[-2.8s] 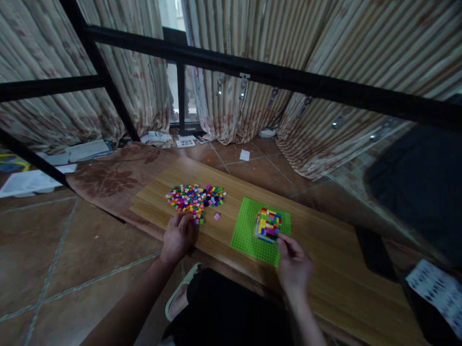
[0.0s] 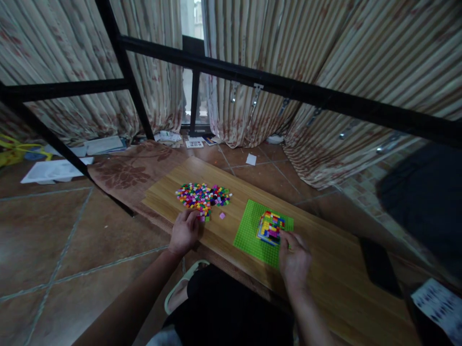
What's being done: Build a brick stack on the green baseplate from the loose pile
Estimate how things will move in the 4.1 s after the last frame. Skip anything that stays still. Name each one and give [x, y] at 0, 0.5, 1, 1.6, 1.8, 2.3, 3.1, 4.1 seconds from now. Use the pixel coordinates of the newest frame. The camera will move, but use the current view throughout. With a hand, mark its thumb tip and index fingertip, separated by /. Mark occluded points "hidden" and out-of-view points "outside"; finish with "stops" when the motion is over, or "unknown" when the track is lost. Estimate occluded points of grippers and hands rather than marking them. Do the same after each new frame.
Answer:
small green brick: [207, 218] [207, 218] [207, 218] [224, 227] [231, 230] [289, 243] [285, 233] [282, 232]
left hand: [198, 219]/[201, 214] [197, 220]/[201, 214] [196, 216]/[201, 212] [201, 209]/[202, 208] [211, 208]/[204, 207] [212, 202]/[207, 193] [211, 202]/[207, 196] [211, 203]/[208, 198]
right hand: [283, 236]/[278, 232] [278, 249]/[275, 244] [221, 225]/[216, 221] [215, 217]/[213, 216] [231, 233]/[232, 230] [287, 245]/[290, 241] [286, 236]/[285, 232] [285, 233]/[284, 231]

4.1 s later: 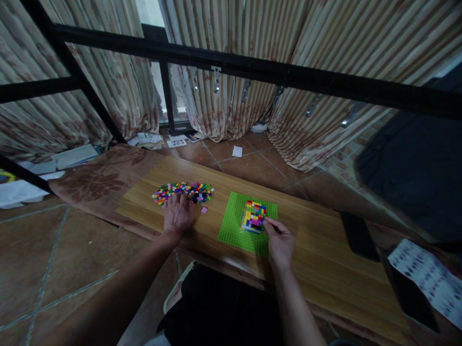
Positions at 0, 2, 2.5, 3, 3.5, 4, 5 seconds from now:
left hand: [191, 202]/[188, 198] [145, 197]/[147, 192] [150, 196]/[149, 190] stops
right hand: [266, 221]/[266, 219] [199, 252]/[197, 251] [202, 186]/[200, 184] [198, 189]/[193, 191] [201, 192]/[195, 192] [195, 196]/[194, 196] [189, 193]/[190, 194]

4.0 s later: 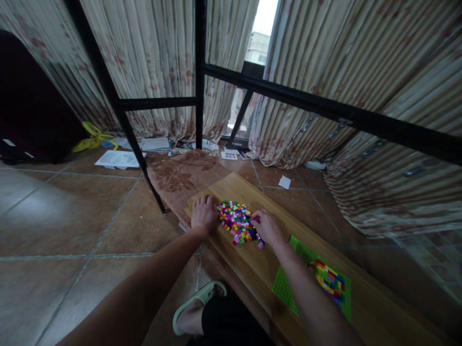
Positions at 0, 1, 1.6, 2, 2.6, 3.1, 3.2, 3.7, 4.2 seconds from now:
small black brick: hidden hidden [250, 223] [309, 312] [332, 290] [329, 287] [328, 286] [328, 288] [337, 288]
right hand: [253, 221]/[251, 220] [249, 216]/[248, 217] [252, 229]/[247, 224] [314, 323]/[308, 309] [341, 297]/[332, 289] [337, 295]/[328, 286] [336, 295]/[327, 285] [333, 303]/[325, 287] [346, 308]/[338, 290]

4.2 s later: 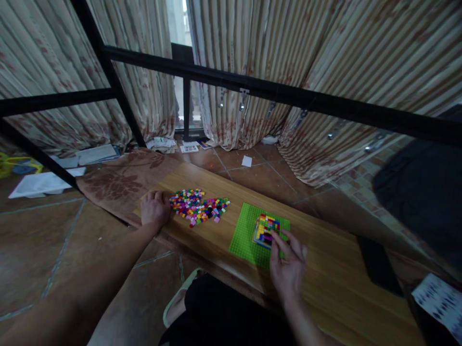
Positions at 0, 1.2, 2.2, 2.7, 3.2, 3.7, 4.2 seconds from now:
right hand: [277, 243]/[272, 233] [269, 239]/[268, 236] [268, 241]/[266, 236] [273, 247]/[271, 237] [218, 243]/[213, 237] [214, 219]/[211, 215] [208, 223]/[205, 219]

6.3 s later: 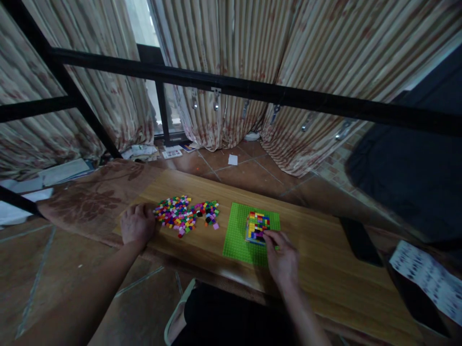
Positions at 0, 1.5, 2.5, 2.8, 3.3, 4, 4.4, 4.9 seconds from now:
right hand: [266, 236]/[262, 235] [265, 234]/[265, 232] [263, 233]/[260, 235] [269, 234]/[267, 232] [234, 265]/[230, 262] [178, 240]/[175, 236] [182, 232]/[178, 229] [196, 224]/[195, 224]

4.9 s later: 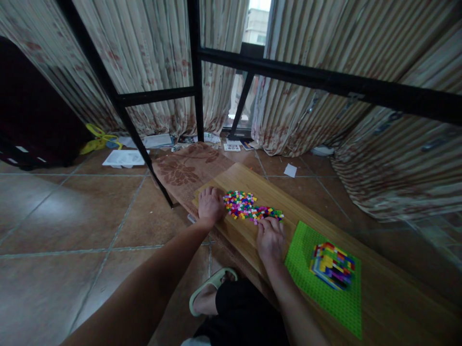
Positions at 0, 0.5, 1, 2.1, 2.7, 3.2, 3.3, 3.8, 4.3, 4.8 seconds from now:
small pink brick: hidden hidden hidden [359, 282] [359, 282] [353, 279] [355, 281] [353, 280] [353, 281] [350, 278]
right hand: [260, 224]/[256, 223] [258, 201]/[255, 197] [259, 203]/[255, 204] [367, 289]/[357, 282] [366, 289]/[358, 284] [358, 286]/[351, 281] [361, 288]/[351, 282] [358, 285]/[350, 280] [357, 283]/[350, 279] [356, 278]/[352, 279]

